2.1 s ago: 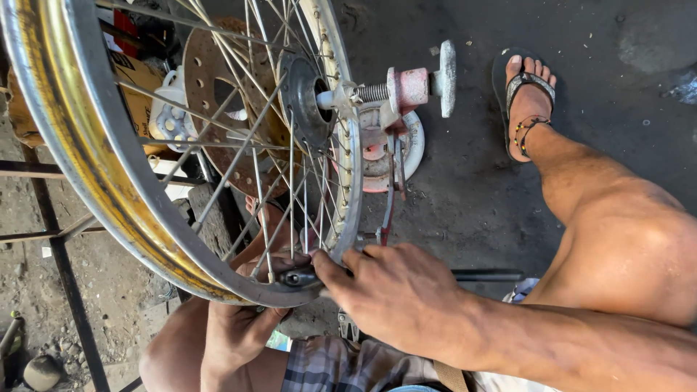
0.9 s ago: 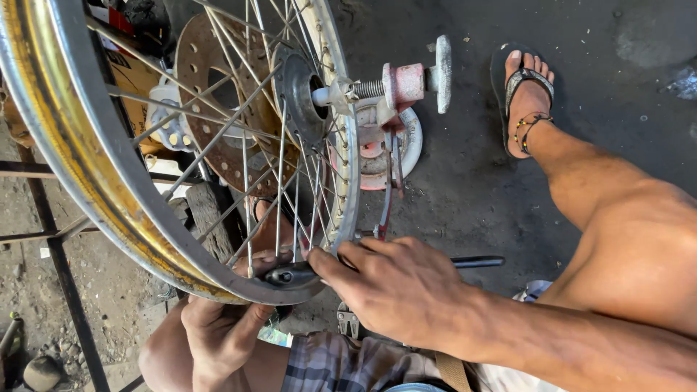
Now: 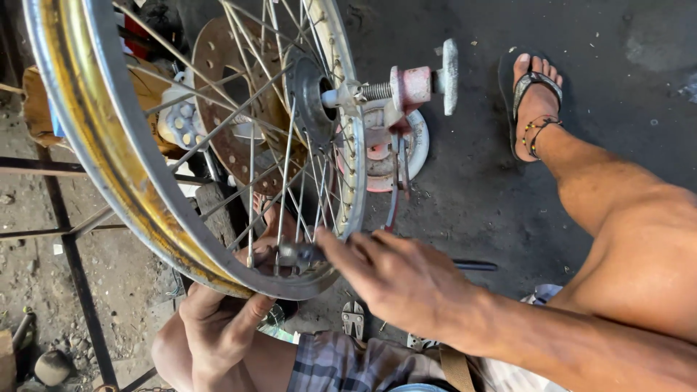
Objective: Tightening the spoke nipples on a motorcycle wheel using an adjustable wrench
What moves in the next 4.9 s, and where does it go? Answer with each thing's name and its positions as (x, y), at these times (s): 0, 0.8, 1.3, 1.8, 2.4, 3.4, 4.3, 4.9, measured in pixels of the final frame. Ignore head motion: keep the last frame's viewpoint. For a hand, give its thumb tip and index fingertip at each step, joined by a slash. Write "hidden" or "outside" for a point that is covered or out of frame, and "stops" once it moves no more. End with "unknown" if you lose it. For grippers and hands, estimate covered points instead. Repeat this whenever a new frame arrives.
black adjustable wrench: (383, 259) (407, 242) (407, 282) (406, 258) (371, 263) (408, 277) (391, 249) (364, 251)
left hand: (269, 293)/(256, 251) (276, 297)/(279, 269) (273, 301)/(282, 280) (280, 294)/(271, 248) (276, 290)/(262, 259) (280, 293)/(274, 250) (266, 299)/(257, 246) (268, 291)/(262, 255)
right hand: (360, 274)/(318, 232) (300, 282)/(321, 294) (291, 303)/(304, 326) (344, 285)/(322, 259) (340, 277)/(313, 243) (311, 304)/(322, 310) (338, 268)/(311, 243) (330, 260)/(306, 236)

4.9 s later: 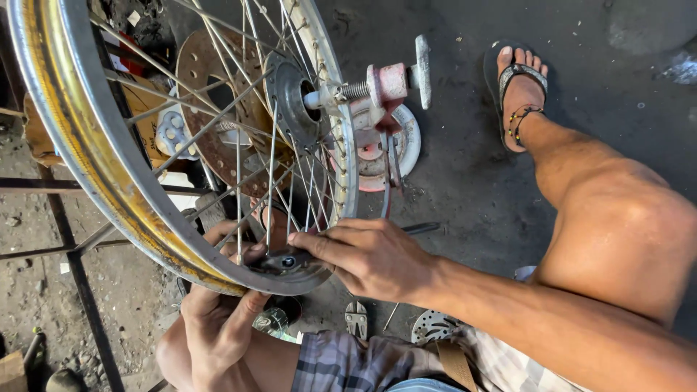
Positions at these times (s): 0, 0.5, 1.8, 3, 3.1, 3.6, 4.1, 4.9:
black adjustable wrench: (354, 246) (380, 231) (433, 221) (414, 237) (413, 237) (397, 246) (408, 271) (405, 248)
left hand: (262, 287)/(254, 252) (259, 286)/(250, 239) (243, 302)/(233, 265) (299, 284)/(292, 261) (298, 284)/(290, 249) (276, 298)/(247, 252) (286, 293)/(283, 249) (286, 293)/(293, 247)
right hand: (323, 257)/(297, 234) (343, 249)/(324, 223) (392, 238)/(370, 223) (376, 260)/(343, 236) (373, 262)/(339, 232) (363, 262)/(325, 232) (348, 284)/(317, 241) (327, 273)/(334, 266)

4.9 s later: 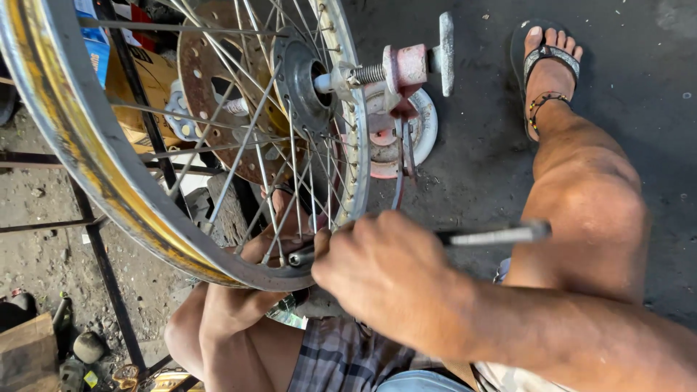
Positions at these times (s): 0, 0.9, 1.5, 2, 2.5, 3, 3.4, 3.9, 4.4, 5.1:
black adjustable wrench: (416, 243) (411, 246) (366, 247) (397, 239) (433, 235) (431, 223) (442, 233) (415, 260) (414, 266) (371, 253)
left hand: (291, 284)/(300, 237) (286, 286)/(283, 243) (268, 283)/(265, 249) (275, 284)/(267, 235) (284, 283)/(274, 235) (277, 283)/(274, 222) (274, 282)/(267, 223) (280, 285)/(288, 244) (283, 278)/(278, 241) (273, 278)/(270, 242)
right hand: (333, 265)/(341, 257) (362, 267)/(326, 235) (343, 255)/(320, 244) (362, 251)/(326, 219) (356, 256)/(340, 219) (337, 236)/(319, 213) (334, 239)/(317, 221) (327, 274)/(340, 275) (355, 280)/(327, 253) (376, 257)/(343, 244)

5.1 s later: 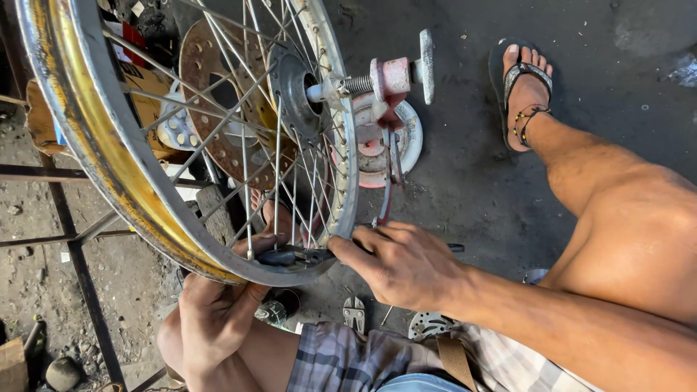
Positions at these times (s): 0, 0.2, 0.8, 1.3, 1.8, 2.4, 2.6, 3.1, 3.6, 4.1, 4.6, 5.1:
black adjustable wrench: (362, 254) (360, 251) (411, 210) (425, 213) (432, 207) (414, 213) (413, 212) (410, 220) (402, 241) (379, 256) (364, 247) (403, 222)
left hand: (268, 277)/(264, 243) (270, 279)/(264, 240) (246, 278)/(244, 254) (271, 281)/(275, 250) (259, 283)/(251, 241) (285, 278)/(283, 244) (281, 279)/(280, 233) (279, 284)/(273, 229) (287, 280)/(288, 246) (281, 282)/(277, 256) (283, 275)/(280, 238) (281, 282)/(272, 238)
right hand: (366, 257)/(334, 245) (364, 255)/(333, 246) (401, 219)/(372, 202) (395, 238)/(370, 208) (401, 229)/(378, 205) (374, 236)/(354, 211) (373, 234)/(348, 210) (359, 244)/(344, 214) (378, 263)/(341, 237) (385, 263)/(349, 240) (377, 240)/(348, 225) (395, 232)/(375, 212)

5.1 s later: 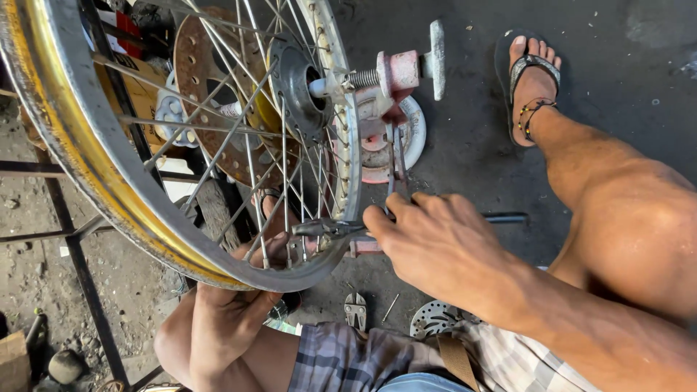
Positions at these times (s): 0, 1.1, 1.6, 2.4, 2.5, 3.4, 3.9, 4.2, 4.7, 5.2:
black adjustable wrench: (409, 223) (403, 243) (407, 250) (416, 263) (412, 262) (402, 256) (401, 264) (378, 255) (383, 241) (453, 246)
right hand: (402, 233)/(380, 213) (355, 267)/(333, 236) (355, 275)/(343, 241) (342, 276)/(318, 238) (339, 275)/(318, 241) (339, 269)/(315, 229) (336, 272)/(317, 239) (327, 269)/(320, 246) (361, 257)/(318, 223) (378, 238)/(377, 222)

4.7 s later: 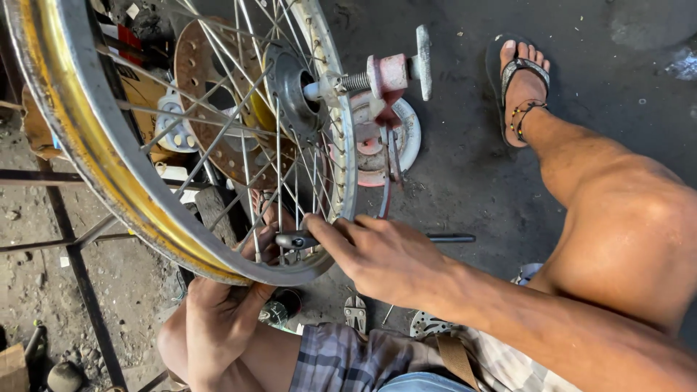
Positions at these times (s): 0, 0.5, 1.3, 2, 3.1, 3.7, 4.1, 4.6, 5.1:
black adjustable wrench: (375, 240) (440, 241) (406, 236) (402, 227) (409, 269) (401, 252) (399, 268) (385, 239) (405, 257)
left hand: (270, 283)/(257, 237) (273, 284)/(266, 236) (280, 276)/(274, 228) (279, 277)/(270, 229) (284, 278)/(288, 244) stops
right hand: (353, 256)/(311, 224) (368, 235)/(368, 221) (342, 248)/(357, 243) (361, 240)/(359, 234) (349, 273)/(332, 248) (347, 260)/(334, 239) (348, 266)/(328, 240) (356, 260)/(332, 241) (334, 265)/(318, 232)

